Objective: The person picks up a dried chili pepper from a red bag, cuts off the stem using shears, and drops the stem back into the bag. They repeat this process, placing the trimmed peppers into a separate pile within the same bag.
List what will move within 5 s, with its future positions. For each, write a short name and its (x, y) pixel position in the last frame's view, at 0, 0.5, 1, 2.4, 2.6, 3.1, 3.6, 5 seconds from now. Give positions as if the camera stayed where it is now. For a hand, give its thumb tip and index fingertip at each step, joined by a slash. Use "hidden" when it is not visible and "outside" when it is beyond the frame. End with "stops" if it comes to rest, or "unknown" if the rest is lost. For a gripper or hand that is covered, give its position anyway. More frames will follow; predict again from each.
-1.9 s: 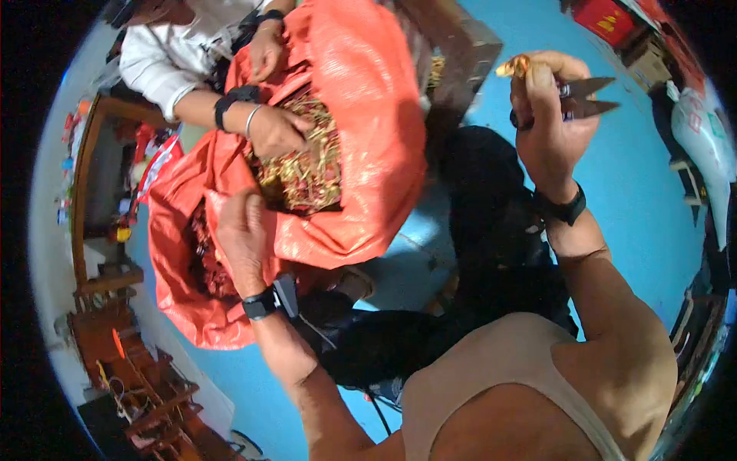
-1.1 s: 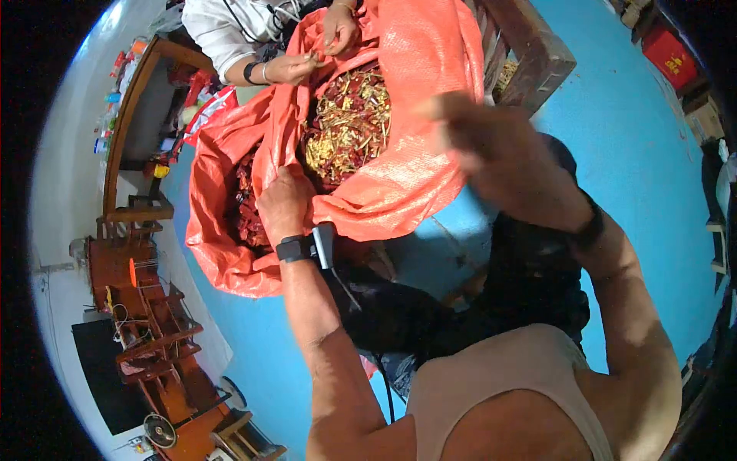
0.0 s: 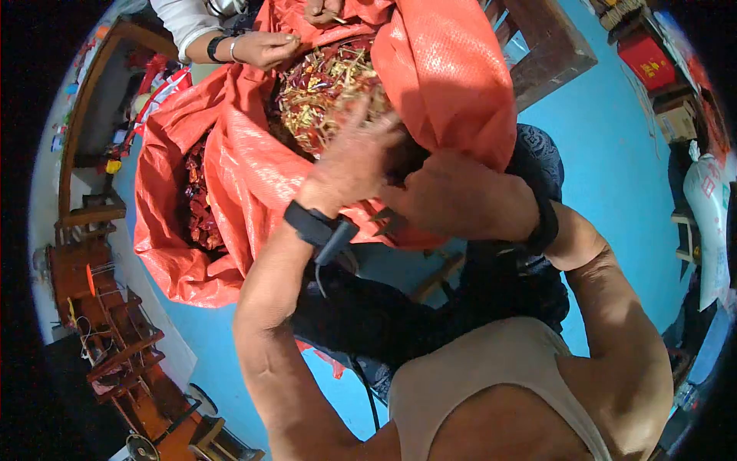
blue-handled shears: (391, 218) (392, 227) (387, 216) (332, 80) (327, 90) (343, 76) (352, 76) (677, 144)
dried red chili pepper: hidden hidden hidden (286, 105) (295, 112) (308, 117) (325, 115) (304, 96)
long pale chili stem: hidden hidden hidden (301, 88) (295, 96) (301, 91) (329, 96) (656, 91)
left hand: (394, 169)/(413, 143) (339, 116)/(349, 97) (337, 113)/(333, 79) (296, 108)/(291, 90) (307, 110)/(310, 93) (317, 110)/(329, 118) (340, 110)/(332, 110) (311, 104)/(296, 93)
right hand: (415, 206)/(406, 197) (412, 210)/(411, 198) (398, 208)/(400, 189) (310, 101)/(322, 90) (305, 102)/(315, 93) (310, 85)/(318, 105) (320, 86)/(328, 96) (656, 88)/(654, 81)

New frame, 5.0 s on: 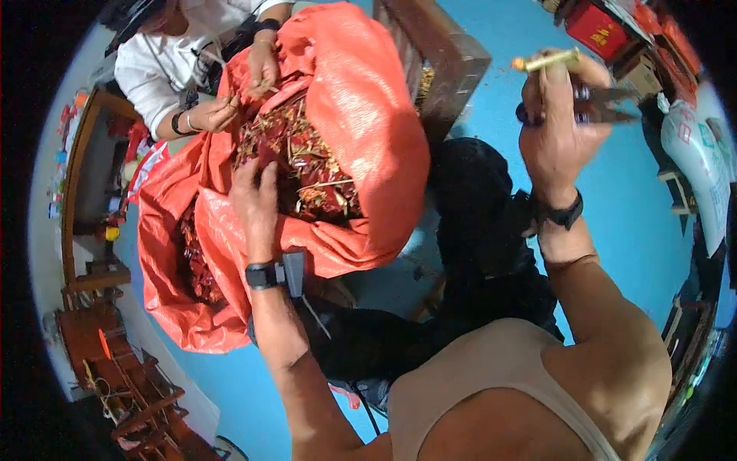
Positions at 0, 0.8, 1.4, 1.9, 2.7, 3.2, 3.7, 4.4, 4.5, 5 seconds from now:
blue-handled shears: (587, 105) (403, 123) (315, 128) (311, 126) (304, 143) (302, 147) (318, 132) (296, 174) (298, 175) (295, 184)
dried red chili pepper: (265, 159) (250, 163) (211, 190) hidden hidden hidden hidden hidden hidden hidden
long pale chili stem: (547, 61) (365, 109) hidden hidden hidden hidden hidden hidden hidden hidden
dried red chili pepper: hidden hidden hidden hidden (272, 169) (280, 180) (298, 167) (278, 181) (278, 183) (281, 188)
left hand: (271, 165)/(258, 158) (242, 170)/(239, 164) (208, 205)/(197, 201) (205, 195)/(193, 185) (283, 180)/(270, 165) (291, 179)/(290, 171) (299, 169)/(294, 165) (278, 186)/(271, 173) (278, 187)/(273, 174) (292, 191)/(290, 181)
right hand: (545, 59)/(544, 52) (366, 122)/(357, 118) (293, 148)/(289, 143) (291, 137)/(294, 145) (277, 161)/(274, 155) (282, 170)/(294, 165) (289, 138)/(300, 151) (284, 190)/(272, 173) (286, 189)/(274, 174) (293, 186)/(288, 172)

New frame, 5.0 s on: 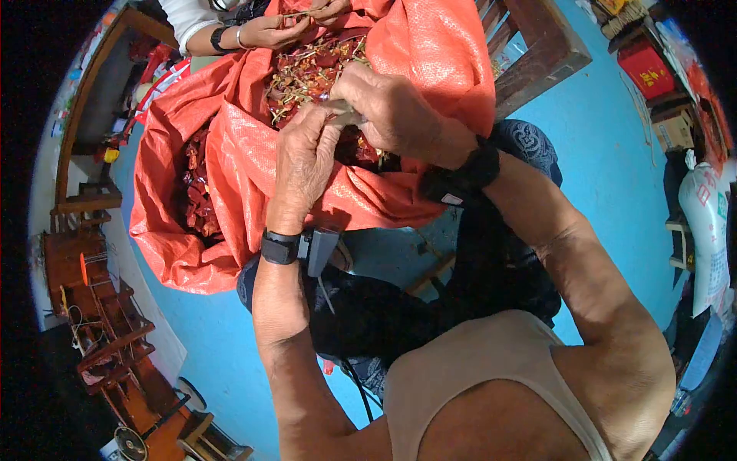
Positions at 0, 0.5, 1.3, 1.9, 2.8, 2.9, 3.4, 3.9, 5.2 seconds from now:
blue-handled shears: (349, 114) (373, 98) (599, 65) (319, 60) (321, 103) (321, 104) (345, 98) (351, 60) (367, 95)
dried red chili pepper: (327, 116) (325, 113) (327, 103) (298, 96) (300, 113) (298, 114) (293, 110) hidden hidden
left hand: (339, 123)/(339, 112) (329, 114)/(328, 100) (316, 96)/(337, 94) (302, 103)/(309, 94) (308, 114)/(318, 120) (308, 116)/(318, 125) (290, 113)/(298, 106) (270, 113)/(263, 101) (327, 112)/(326, 104)
right hand: (346, 115)/(345, 99) (340, 102)/(348, 89) (607, 63)/(599, 53) (320, 93)/(335, 52) (324, 120)/(336, 104) (328, 120)/(334, 105) (330, 76)/(328, 113) (348, 48)/(342, 78) (336, 91)/(341, 101)

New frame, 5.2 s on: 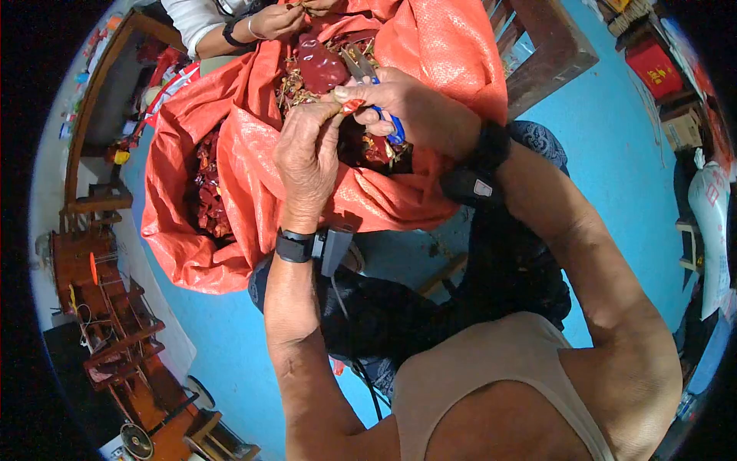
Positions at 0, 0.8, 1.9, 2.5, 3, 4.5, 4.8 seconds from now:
blue-handled shears: (375, 98) (363, 93) (372, 82) (378, 66) (374, 74) (343, 116) (342, 120)
dried red chili pepper: (321, 66) (329, 119) (337, 118) (327, 120) (307, 113) (303, 121) (303, 126)
left hand: (336, 115)/(335, 107) (343, 129)/(325, 96) (343, 115)/(356, 131) (334, 118)/(339, 105) (309, 117)/(306, 95) (313, 121)/(308, 115) (314, 126)/(309, 122)
right hand: (344, 94)/(350, 104) (337, 113)/(357, 107) (335, 90)/(341, 103) (340, 78)/(350, 90) (346, 94)/(358, 96) (342, 131)/(339, 99) (339, 133)/(344, 113)

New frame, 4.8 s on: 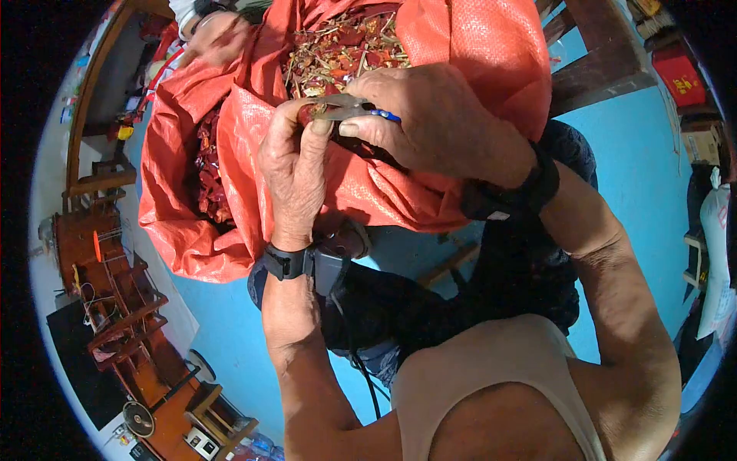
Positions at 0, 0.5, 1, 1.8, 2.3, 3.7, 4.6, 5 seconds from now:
blue-handled shears: (358, 108) (333, 106) (365, 103) (373, 86) (365, 109) (358, 110) (375, 48) (371, 43)
left hand: (325, 115)/(319, 109) (322, 117)/(321, 105) (317, 116)/(314, 100) (303, 116)/(304, 98) (326, 115)/(321, 95) (317, 120)/(316, 102) (333, 149)/(315, 145) (288, 161)/(272, 162)
right hand: (354, 125)/(361, 100) (346, 121)/(359, 140) (354, 128)/(351, 86) (362, 108)/(366, 84) (354, 125)/(372, 107) (338, 135)/(348, 108) (364, 61)/(382, 79) (359, 50)/(375, 77)

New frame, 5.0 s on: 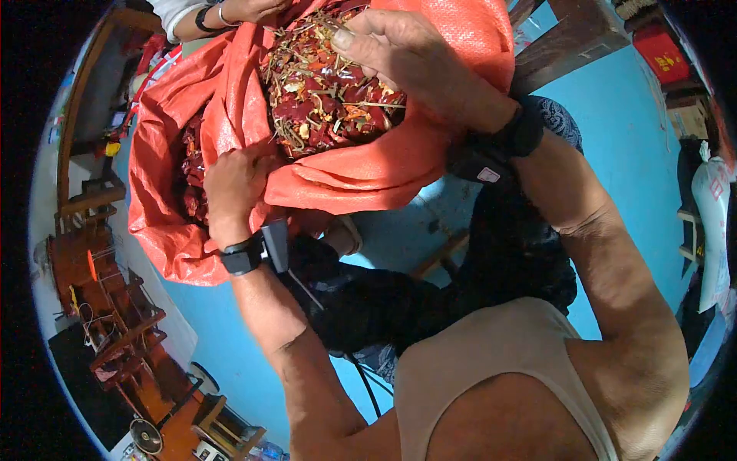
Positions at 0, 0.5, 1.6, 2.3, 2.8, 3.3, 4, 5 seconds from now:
blue-handled shears: (343, 28) (337, 38) (357, 47) (359, 43) (364, 43) (363, 50) (370, 42) (368, 55)
bunch of thin dry stems: hidden hidden hidden (283, 115) (301, 111) (275, 116) (283, 100) (301, 207)
left hand: (271, 155)/(256, 158) (288, 109)/(286, 104) (288, 123)/(283, 114) (277, 117)/(276, 113) (296, 117)/(298, 117) (269, 117)/(274, 113) (296, 116)/(292, 110) (303, 206)/(308, 202)
right hand: (332, 34)/(349, 60) (328, 52)/(355, 70) (334, 64)/(338, 69) (338, 61)/(353, 73) (339, 65)/(338, 61) (337, 65)/(337, 67) (345, 58)/(345, 67) (338, 64)/(349, 76)

